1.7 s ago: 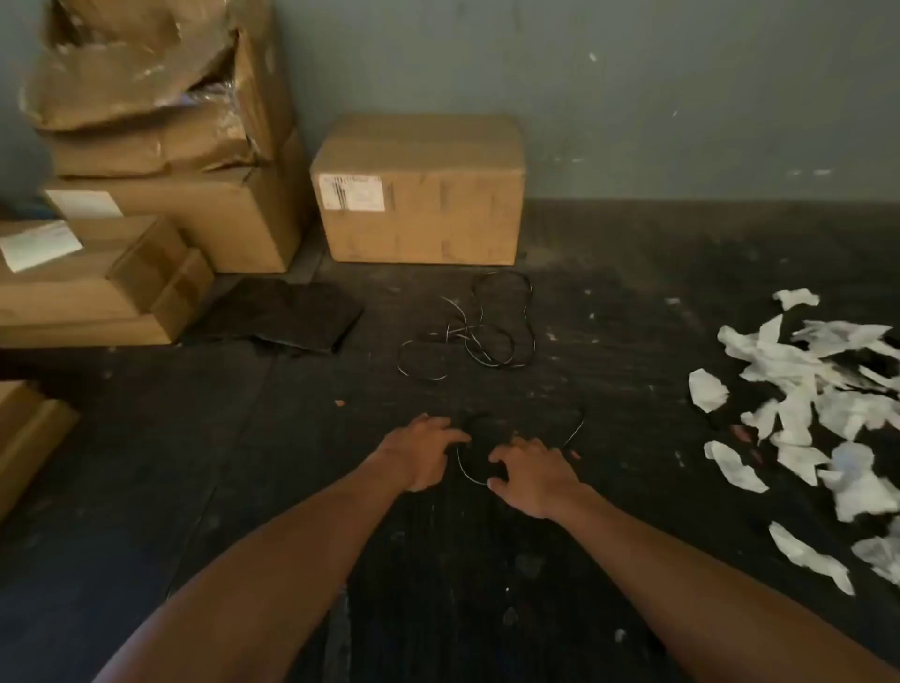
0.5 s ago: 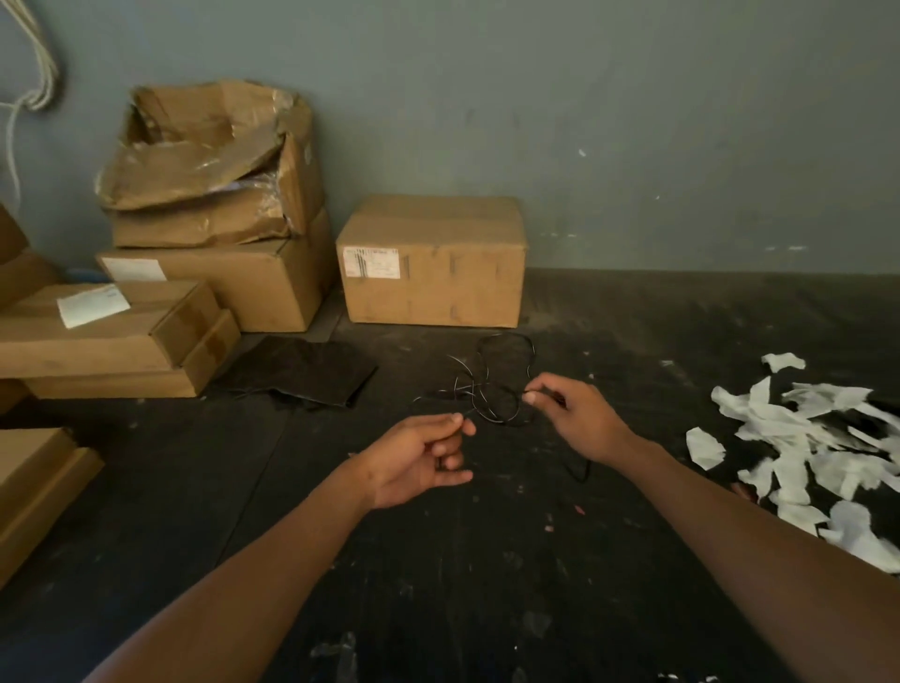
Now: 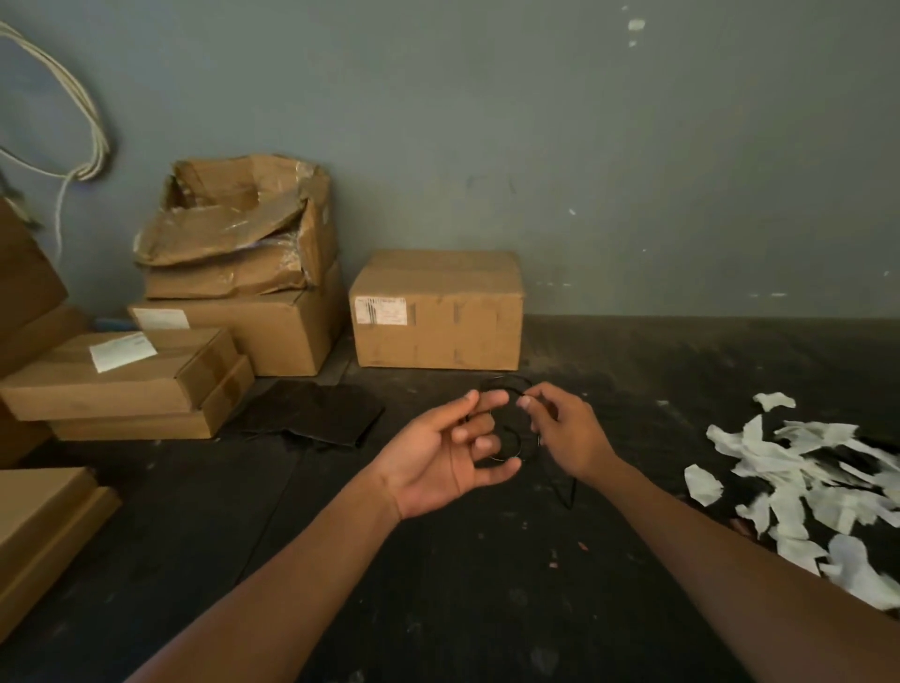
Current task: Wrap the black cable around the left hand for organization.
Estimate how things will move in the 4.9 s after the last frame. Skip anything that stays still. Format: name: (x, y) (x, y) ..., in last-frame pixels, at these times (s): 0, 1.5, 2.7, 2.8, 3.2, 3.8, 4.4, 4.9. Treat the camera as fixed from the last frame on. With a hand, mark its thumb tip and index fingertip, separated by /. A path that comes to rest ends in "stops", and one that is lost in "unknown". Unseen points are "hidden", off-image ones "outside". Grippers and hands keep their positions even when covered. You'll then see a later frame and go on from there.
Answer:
black cable: (506, 408) (470, 412) (416, 380) (412, 379) (444, 405) (459, 427) (438, 349) (420, 369)
left hand: (482, 397)/(509, 401) (472, 388)/(502, 387) (402, 278)/(433, 261) (408, 296)/(439, 282) (463, 379)/(500, 374) (489, 390)/(544, 381) (440, 277)/(488, 257) (425, 311)/(465, 302)
right hand: (523, 398)/(519, 407) (496, 360)/(500, 365) (435, 443)/(433, 455) (439, 423)/(442, 443) (469, 337)/(474, 336) (490, 321)/(482, 321) (440, 446)/(416, 424) (455, 386)/(460, 402)

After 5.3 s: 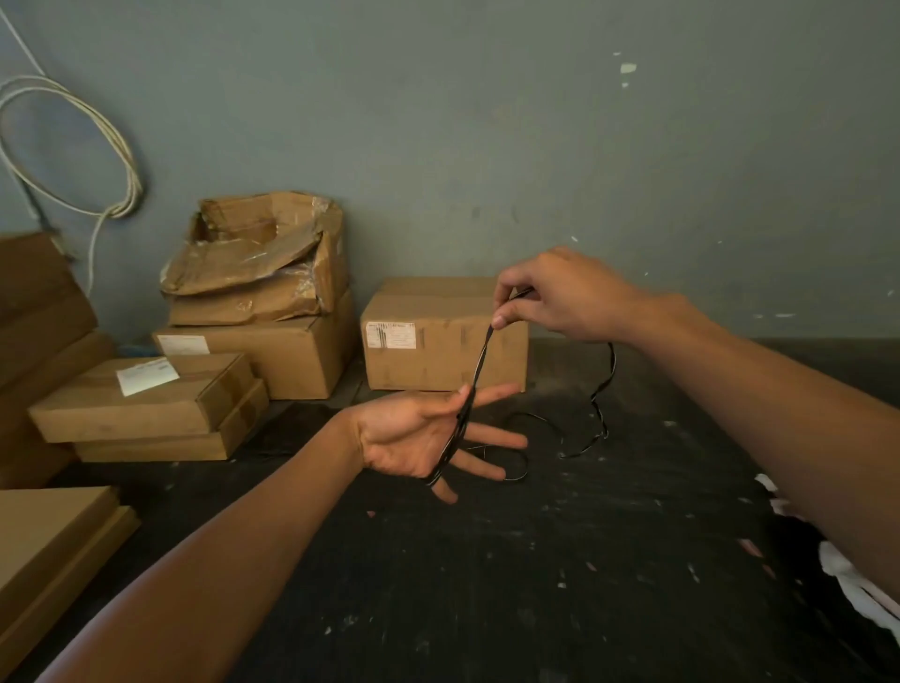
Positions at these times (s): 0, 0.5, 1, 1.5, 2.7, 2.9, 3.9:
black cable: (457, 430) (459, 419) (441, 355) (438, 383) (477, 392) (450, 344) (460, 418)
left hand: (477, 395)/(517, 393) (480, 369)/(535, 363) (442, 296)/(488, 279) (441, 331)/(476, 322) (505, 339)/(564, 325) (457, 289)/(502, 264) (472, 366)/(505, 364)
right hand: (485, 322)/(494, 318) (509, 336)/(497, 343) (451, 478)/(431, 470) (469, 416)/(469, 420) (473, 402)/(469, 409) (434, 446)/(440, 478) (484, 331)/(486, 332)

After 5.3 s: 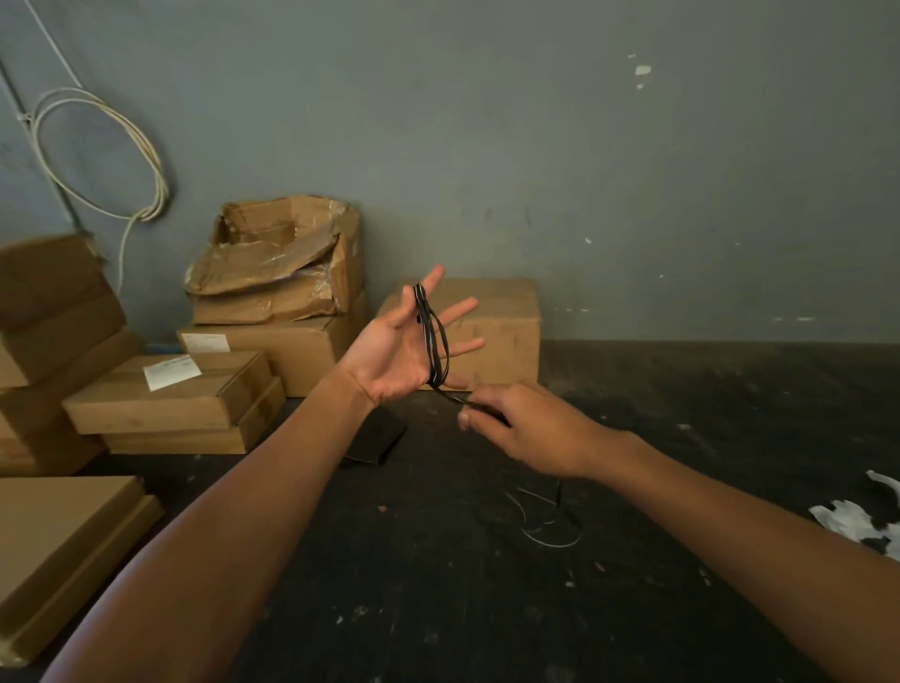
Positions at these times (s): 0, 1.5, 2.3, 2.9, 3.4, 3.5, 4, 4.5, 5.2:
black cable: (433, 338) (442, 333) (399, 343) (435, 421) (444, 381) (440, 355) (415, 294) (403, 337) (393, 371)
left hand: (418, 287)/(449, 272) (452, 280)/(512, 265) (393, 291)/(429, 282) (456, 379)/(494, 385) (462, 335)/(521, 327) (454, 303)/(516, 291) (407, 245)/(451, 224) (399, 291)/(429, 283) (379, 329)/(410, 319)
right hand: (457, 417)/(462, 431) (465, 378)/(444, 376) (427, 390)/(433, 415) (464, 336)/(486, 321) (492, 329)/(490, 349) (489, 363)/(471, 372) (422, 457)/(404, 456) (429, 410)/(452, 430) (506, 265)/(503, 280)

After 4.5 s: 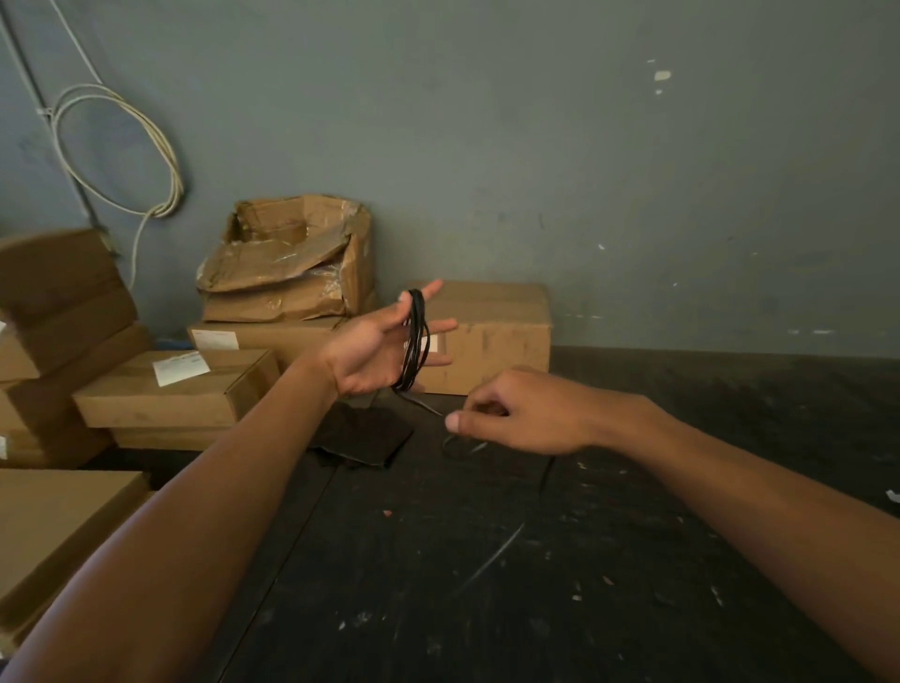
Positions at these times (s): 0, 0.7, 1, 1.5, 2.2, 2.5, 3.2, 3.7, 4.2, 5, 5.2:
black cable: (416, 342) (405, 376) (378, 369) (476, 454) (470, 377) (449, 378) (501, 437) (502, 404) (471, 389) (485, 420) (493, 433)
left hand: (413, 295)/(443, 287) (391, 332)/(422, 323) (355, 331)/(383, 318) (495, 417)/(541, 422) (476, 326)/(527, 318) (446, 325)/(480, 316) (515, 387)/(566, 387) (521, 355)/(582, 346) (448, 342)/(482, 326) (457, 378)/(501, 365) (470, 393)/(521, 390)
right hand: (442, 419)/(465, 439) (526, 272)/(522, 287) (539, 277)/(532, 293) (529, 291)/(529, 292) (464, 511)/(443, 509) (464, 501)/(447, 502) (529, 340)/(532, 340) (526, 449)/(500, 435) (484, 469)/(479, 456) (497, 452)/(503, 444) (495, 465)/(515, 445)

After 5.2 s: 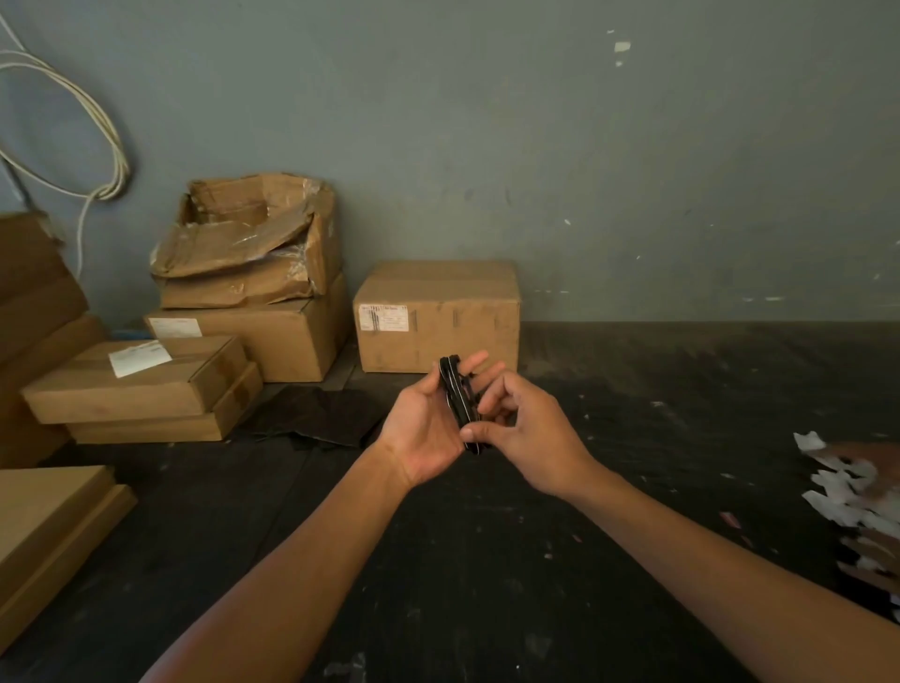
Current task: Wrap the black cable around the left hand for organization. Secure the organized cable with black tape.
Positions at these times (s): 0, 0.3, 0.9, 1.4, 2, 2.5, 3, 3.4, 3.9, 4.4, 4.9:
black cable: (460, 401) (476, 420) (487, 426) (496, 432) (506, 437) (498, 527) (509, 605) (499, 623) (500, 580) (505, 565) (498, 548)
strip of black tape: hidden hidden hidden outside outside outside outside (601, 626) (529, 509) (532, 493) (522, 486)
left hand: (437, 365)/(487, 360) (461, 380)/(495, 395) (475, 403)/(500, 410) (480, 405)/(494, 406) (493, 434)/(503, 396) (495, 480)/(514, 474) (510, 544)/(517, 545) (512, 556)/(515, 562) (516, 493)/(528, 521) (517, 483)/(526, 507) (504, 475)/(510, 496)
right hand: (463, 432)/(481, 412) (468, 436)/(486, 402) (476, 435)/(480, 422) (490, 429)/(494, 429) (504, 416)/(514, 428) (565, 558)/(569, 560) outside (613, 647)/(591, 608) (532, 520)/(522, 482) (534, 487)/(529, 483) (545, 477)/(541, 488)

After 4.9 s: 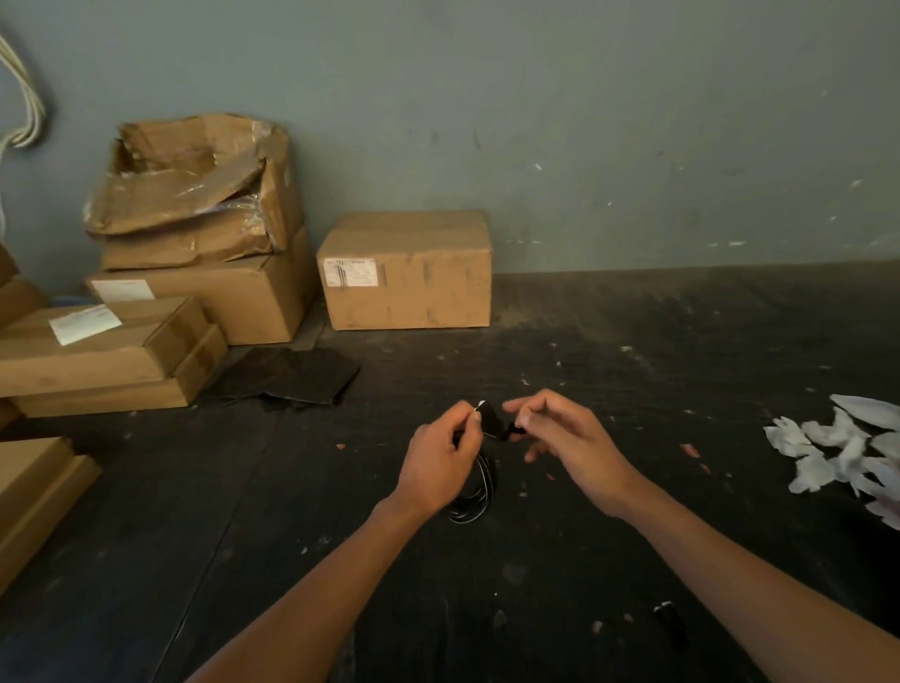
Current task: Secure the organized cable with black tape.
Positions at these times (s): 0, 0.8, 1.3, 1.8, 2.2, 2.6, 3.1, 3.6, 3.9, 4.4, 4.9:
black cable: (474, 487) (466, 458) (484, 443) (484, 447) (479, 448) (487, 452) (490, 454) (488, 438) (494, 447) (500, 442) (498, 454)
strip of black tape: (494, 421) (505, 422) (482, 469) (489, 430) (489, 472) (488, 474) (486, 460) (480, 417) (488, 416) (489, 412) (498, 422)
left hand: (478, 419)/(484, 437) (448, 392)/(447, 403) (474, 402)/(471, 409) (478, 411)/(478, 420) (462, 403)/(462, 417) (475, 409)/(471, 415) (482, 417)/(482, 422) (470, 404)/(475, 409) (483, 413)/(487, 416) (478, 417)/(477, 403) (483, 427)/(492, 432)
right hand: (518, 417)/(514, 428) (503, 431)/(500, 425) (465, 467)/(462, 477) (479, 446)/(471, 445) (478, 466)/(474, 464) (475, 467)/(473, 473) (480, 449)/(477, 454) (486, 441)/(471, 436) (485, 435)/(473, 438) (494, 431)/(484, 432) (496, 466)/(493, 452)

